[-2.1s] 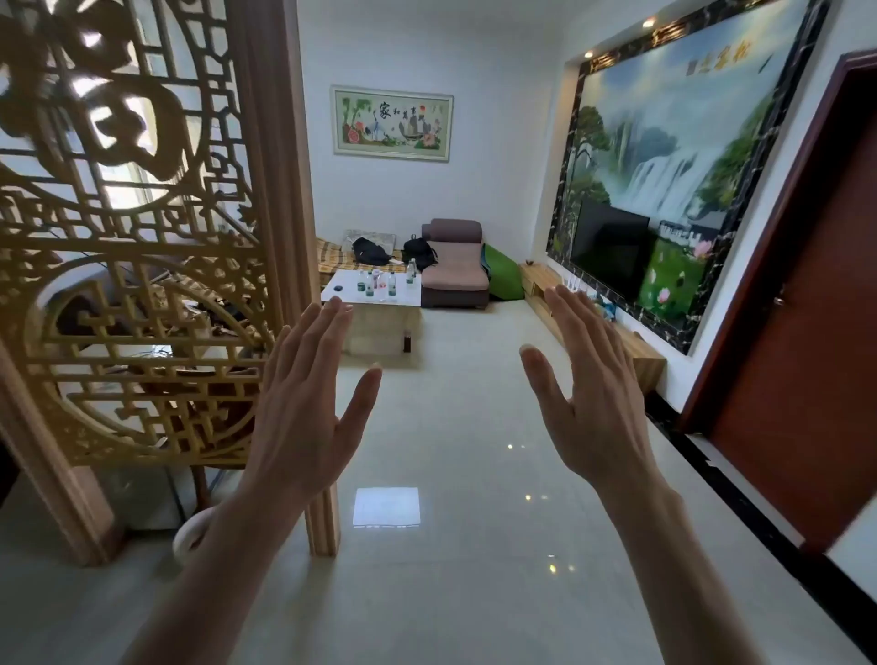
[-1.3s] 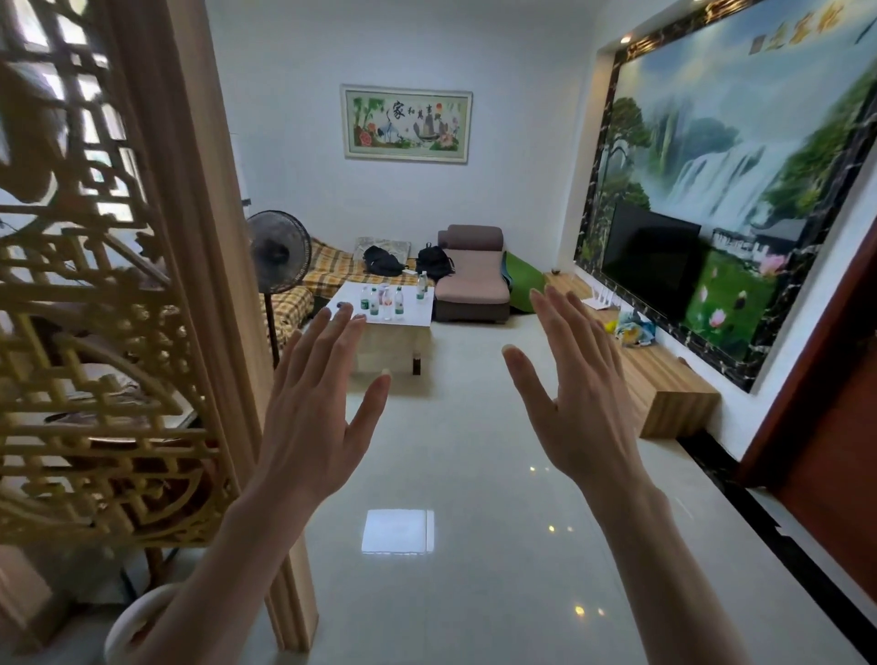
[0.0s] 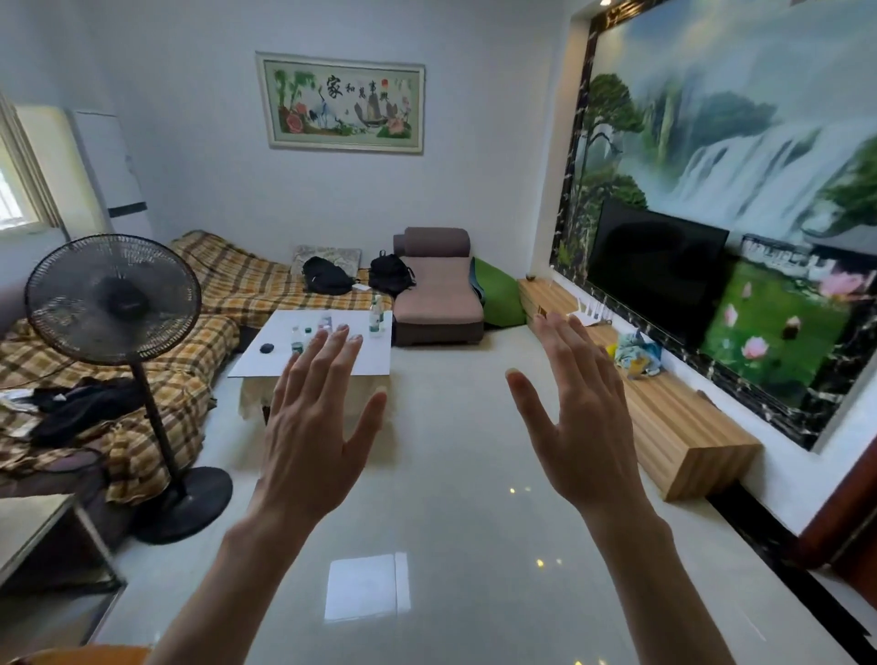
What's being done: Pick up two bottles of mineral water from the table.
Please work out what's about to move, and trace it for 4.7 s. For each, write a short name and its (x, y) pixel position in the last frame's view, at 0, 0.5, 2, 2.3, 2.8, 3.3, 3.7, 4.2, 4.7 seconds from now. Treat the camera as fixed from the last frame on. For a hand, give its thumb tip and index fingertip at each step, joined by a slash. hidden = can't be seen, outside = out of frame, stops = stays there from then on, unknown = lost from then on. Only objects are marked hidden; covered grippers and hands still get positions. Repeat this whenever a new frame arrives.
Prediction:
left hand: (377, 393)/(354, 339) (429, 286)/(412, 258) (447, 238)/(439, 226) (436, 233)/(428, 224) (417, 230)/(408, 223) (394, 224)/(385, 219) (373, 230)/(362, 227) (370, 241)/(360, 237) (378, 276)/(367, 276)
right hand: (516, 370)/(538, 320) (505, 274)/(517, 251) (475, 233)/(480, 221) (464, 227)/(467, 216) (444, 214)/(445, 206) (413, 214)/(413, 206) (383, 218)/(377, 213) (373, 232)/(363, 228) (378, 264)/(365, 261)

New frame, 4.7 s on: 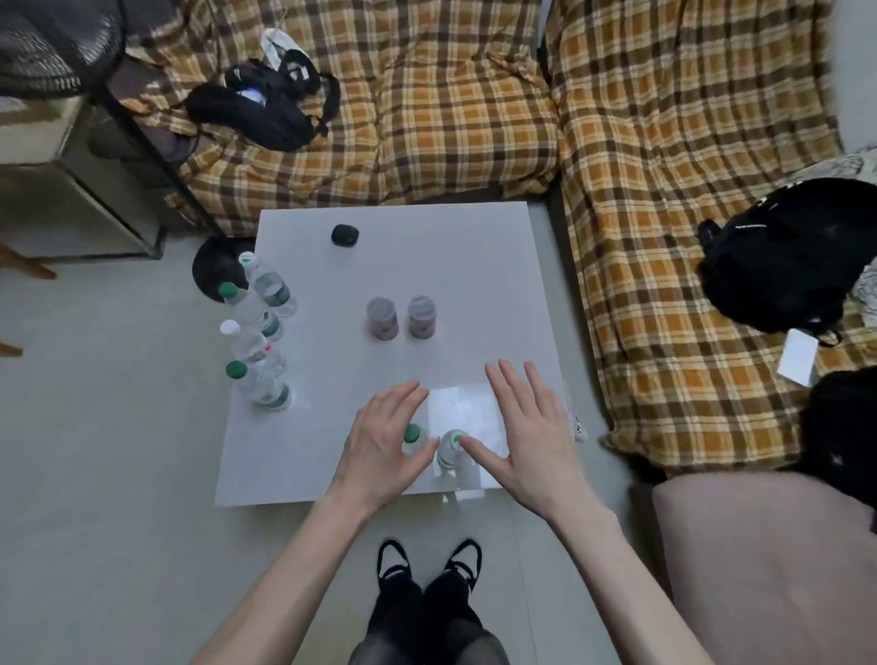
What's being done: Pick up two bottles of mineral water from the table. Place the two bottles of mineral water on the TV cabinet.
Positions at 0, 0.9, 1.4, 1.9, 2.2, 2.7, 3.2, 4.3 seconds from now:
water bottle with green cap: (412, 440) (416, 446) (406, 452) (299, 489) (128, 616) outside hidden hidden
water bottle with white-and-green cap: (452, 450) (447, 447) (460, 441) (370, 415) (212, 507) outside hidden hidden
left hand: (435, 439)/(424, 393) (417, 451)/(410, 436) (405, 459)/(390, 446) (277, 501)/(260, 498) (61, 664)/outside unknown
right hand: (465, 429)/(495, 363) (465, 448)/(458, 437) (458, 440)/(459, 420) (354, 428)/(344, 404) (139, 542)/(135, 509) outside unknown

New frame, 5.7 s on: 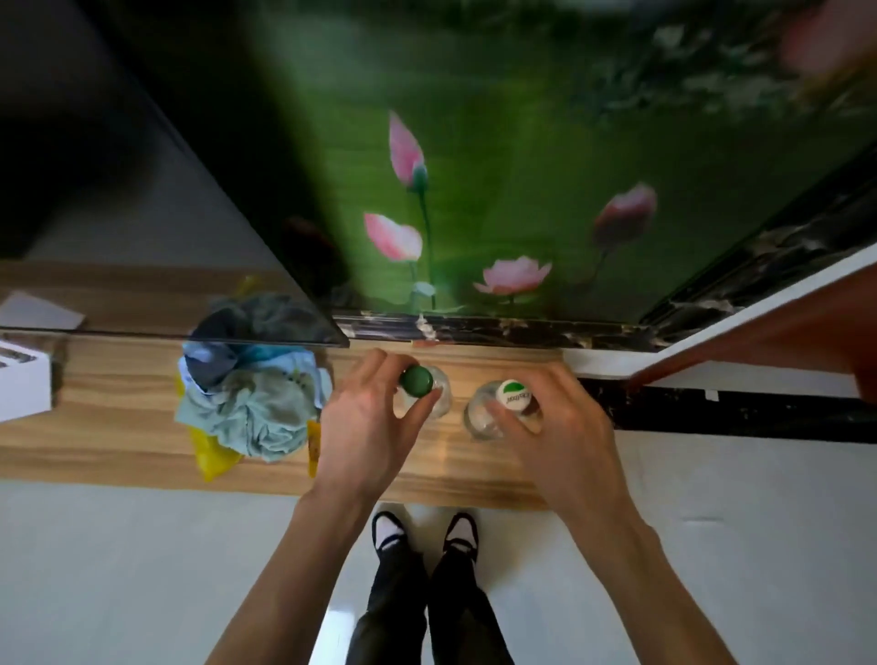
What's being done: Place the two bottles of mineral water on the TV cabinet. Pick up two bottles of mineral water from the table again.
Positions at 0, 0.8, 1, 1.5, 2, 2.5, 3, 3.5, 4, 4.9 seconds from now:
water bottle with green cap: (422, 389) (408, 372) (401, 370) (394, 367) (393, 376) (393, 376) hidden hidden hidden hidden
water bottle with white-and-green cap: (495, 407) (444, 374) (432, 370) (418, 366) (421, 374) (421, 374) hidden hidden hidden hidden
left hand: (436, 391)/(413, 374) (415, 374)/(404, 363) (406, 373)/(397, 359) (400, 372)/(392, 354) (392, 371)/(375, 346) (239, 404)/(181, 334) unknown
right hand: (490, 408)/(507, 388) (443, 377)/(446, 365) (433, 373)/(433, 361) (417, 367)/(421, 349) (424, 360)/(440, 318) (350, 383)/(387, 255) unknown

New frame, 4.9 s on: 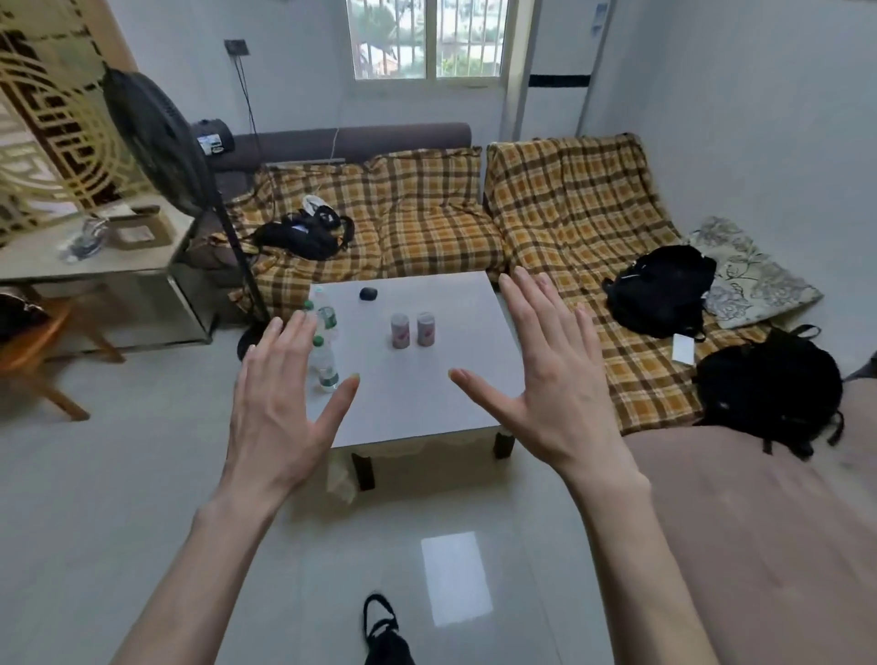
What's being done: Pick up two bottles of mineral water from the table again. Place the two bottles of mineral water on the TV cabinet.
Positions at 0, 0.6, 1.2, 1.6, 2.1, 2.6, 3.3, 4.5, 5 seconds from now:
water bottle with green cap: (323, 363) (323, 363) (323, 363) (323, 363) (326, 361) (320, 366) (234, 338) outside hidden
water bottle with white cap and red label: (317, 340) (317, 340) (317, 340) (317, 340) (317, 340) (317, 338) (268, 300) outside hidden
left hand: (348, 376)/(306, 319) (291, 284)/(259, 252) (303, 282)/(282, 264) (316, 303)/(297, 296) (325, 341)/(319, 338) (312, 348)/(307, 344) (224, 315)/(212, 315) outside unknown
right hand: (461, 364)/(512, 278) (340, 258)/(366, 209) (335, 247)/(343, 220) (328, 274)/(325, 259) (316, 320)/(307, 310) (314, 322)/(312, 318) (249, 278)/(247, 273) outside unknown

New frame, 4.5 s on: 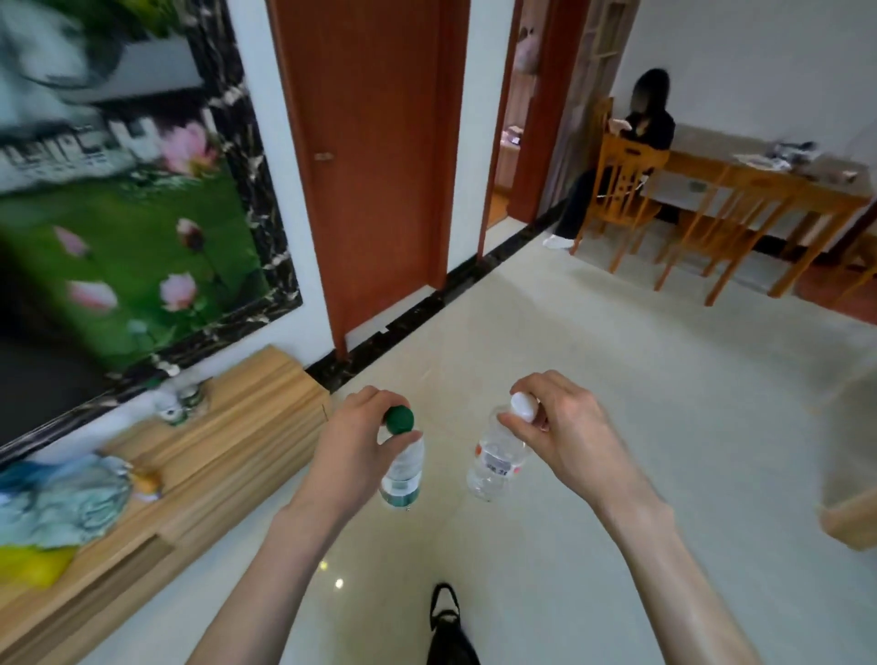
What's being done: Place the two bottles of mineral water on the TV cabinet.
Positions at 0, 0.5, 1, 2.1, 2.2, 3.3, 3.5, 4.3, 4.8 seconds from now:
water bottle with green cap: (401, 461) (326, 350) (247, 321) (192, 333) (195, 343) (208, 384) stops
water bottle with white cap and red label: (500, 450) (381, 332) (295, 292) (224, 312) (225, 321) (226, 378) stops
left hand: (417, 432)/(408, 412) (330, 311)/(316, 300) (243, 277)/(227, 270) (189, 308)/(179, 299) (192, 321)/(182, 312) (199, 369)/(195, 362) (198, 367)/(193, 360) (204, 363)/(194, 357) (174, 312)/(148, 305)
right hand: (505, 415)/(514, 403) (369, 298)/(373, 287) (274, 254)/(279, 244) (202, 286)/(201, 277) (205, 297)/(201, 289) (212, 355)/(208, 352) (209, 354)/(205, 350) (213, 355)/(205, 344) (184, 292)/(186, 278)

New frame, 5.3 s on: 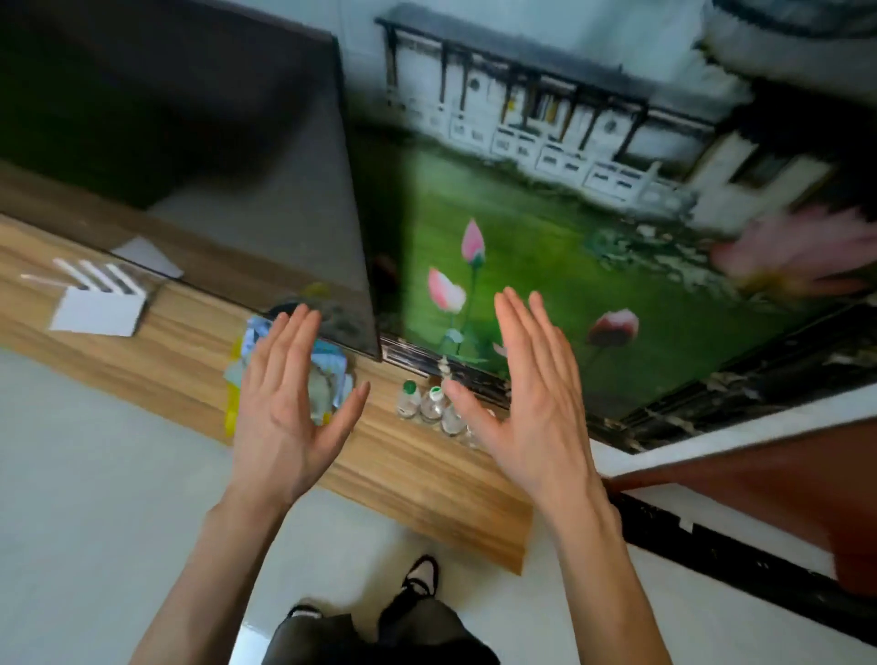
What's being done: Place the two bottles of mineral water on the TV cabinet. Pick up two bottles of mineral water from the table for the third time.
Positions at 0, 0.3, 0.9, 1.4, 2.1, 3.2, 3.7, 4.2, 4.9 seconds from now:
left hand: (360, 382)/(314, 315) (42, 416)/outside unknown
right hand: (451, 374)/(509, 293) (189, 374)/(227, 231) unknown

